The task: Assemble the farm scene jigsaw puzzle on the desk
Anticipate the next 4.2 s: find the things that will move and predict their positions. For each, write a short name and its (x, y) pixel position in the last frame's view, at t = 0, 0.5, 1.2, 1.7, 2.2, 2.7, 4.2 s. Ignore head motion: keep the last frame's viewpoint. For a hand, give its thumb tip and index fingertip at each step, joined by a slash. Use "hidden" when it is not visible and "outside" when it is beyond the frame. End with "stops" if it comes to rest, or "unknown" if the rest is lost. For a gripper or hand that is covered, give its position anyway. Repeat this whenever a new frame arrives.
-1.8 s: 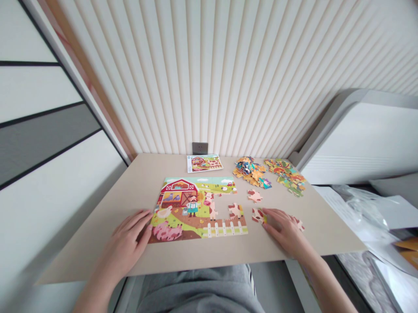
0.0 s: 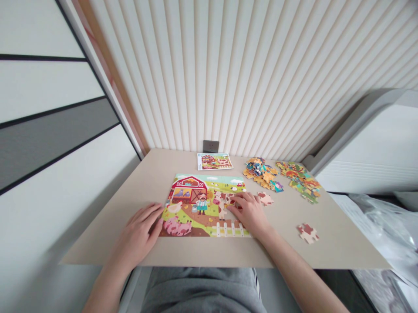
cow puzzle piece with green edge: (229, 200) (230, 200) (231, 201) (232, 204) (230, 210) (229, 210) (279, 215)
right hand: (229, 206)/(230, 201) (230, 204)/(229, 199) (236, 206)/(231, 200) (242, 204)/(234, 204) (239, 213)/(232, 214) (233, 219)/(227, 210) (278, 221)/(281, 207)

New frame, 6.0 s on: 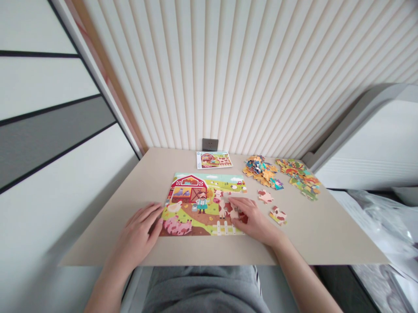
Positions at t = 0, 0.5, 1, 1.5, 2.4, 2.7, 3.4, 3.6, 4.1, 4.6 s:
brown-spotted cow puzzle piece: (233, 211) (233, 210) (249, 201) (246, 205) (251, 199) (249, 197) (248, 203) (247, 204) (294, 204) (299, 213)
right hand: (235, 219)/(227, 199) (234, 218)/(230, 199) (249, 203)/(253, 190) (250, 202)/(250, 192) (257, 197)/(256, 189) (254, 199)/(253, 190) (252, 199)/(249, 195) (250, 200)/(246, 196) (295, 202)/(292, 198) (279, 202)/(274, 194)

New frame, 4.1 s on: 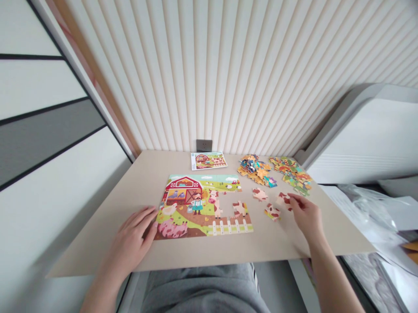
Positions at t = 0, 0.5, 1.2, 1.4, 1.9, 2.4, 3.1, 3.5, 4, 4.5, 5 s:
cow puzzle piece with green edge: (272, 212) (272, 212) (272, 212) (272, 212) (272, 212) (272, 212) (272, 212) (272, 212) (272, 212) (280, 222) (252, 203)
pale pink cow puzzle piece: (260, 194) (260, 194) (259, 195) (251, 199) (227, 206) (229, 205) (228, 206) (255, 189) (260, 199) stops
right hand: (288, 199)/(285, 195) (273, 200)/(268, 192) (262, 199)/(259, 189) (254, 203)/(251, 189) (235, 211)/(226, 197) (237, 210)/(227, 198) (233, 212)/(225, 199) (258, 190)/(255, 185) (273, 208)/(273, 197) (277, 227)/(273, 209) (255, 196)/(255, 201)

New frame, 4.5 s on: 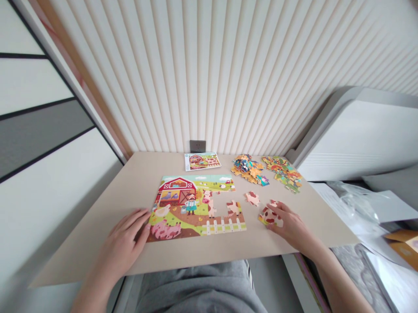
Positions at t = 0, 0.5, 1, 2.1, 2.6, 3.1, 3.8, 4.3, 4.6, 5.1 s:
cow puzzle piece with green edge: (268, 217) (240, 199) (231, 188) (213, 205) (218, 201) (218, 201) (216, 199) (212, 201) (207, 207) (214, 204)
right hand: (269, 223)/(265, 206) (247, 194)/(247, 199) (239, 186)/(239, 191) (226, 205)/(232, 214) (232, 197)/(234, 201) (233, 198)/(232, 197) (222, 198)/(219, 195) (226, 200)/(221, 195) (229, 211)/(224, 217) (227, 201)/(224, 198)

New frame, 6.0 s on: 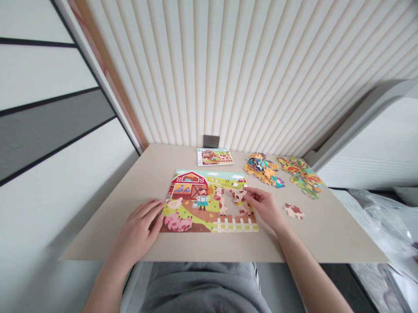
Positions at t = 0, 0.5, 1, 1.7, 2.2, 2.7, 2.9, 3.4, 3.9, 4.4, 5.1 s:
cow puzzle piece with green edge: (239, 197) (242, 201) (242, 205) (238, 203) (238, 204) (237, 200) (237, 199) (251, 194) (245, 197) (242, 197) (241, 197)
right hand: (246, 195)/(243, 190) (243, 193)/(244, 183) (243, 193)/(238, 186) (244, 202)/(240, 197) (241, 210)/(238, 197) (243, 205)/(240, 193) (244, 205)/(240, 193) (250, 197)/(253, 190) (252, 202)/(249, 193) (251, 201)/(247, 195) (248, 201)/(244, 194)

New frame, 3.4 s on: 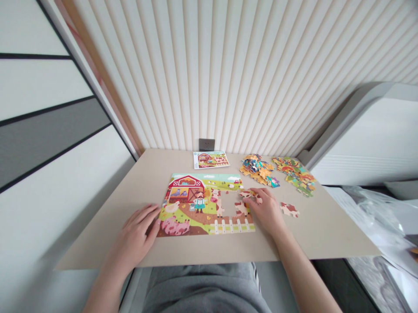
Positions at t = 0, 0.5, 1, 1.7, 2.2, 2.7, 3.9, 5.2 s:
cow puzzle piece with green edge: (247, 195) (241, 197) (238, 198) stops
right hand: (246, 198)/(249, 190) (249, 202)/(245, 194) (247, 202)/(243, 195) (244, 201)/(240, 195) (243, 200)/(240, 193) (234, 200)/(240, 192) (239, 198)/(238, 194) (242, 198)/(237, 191)

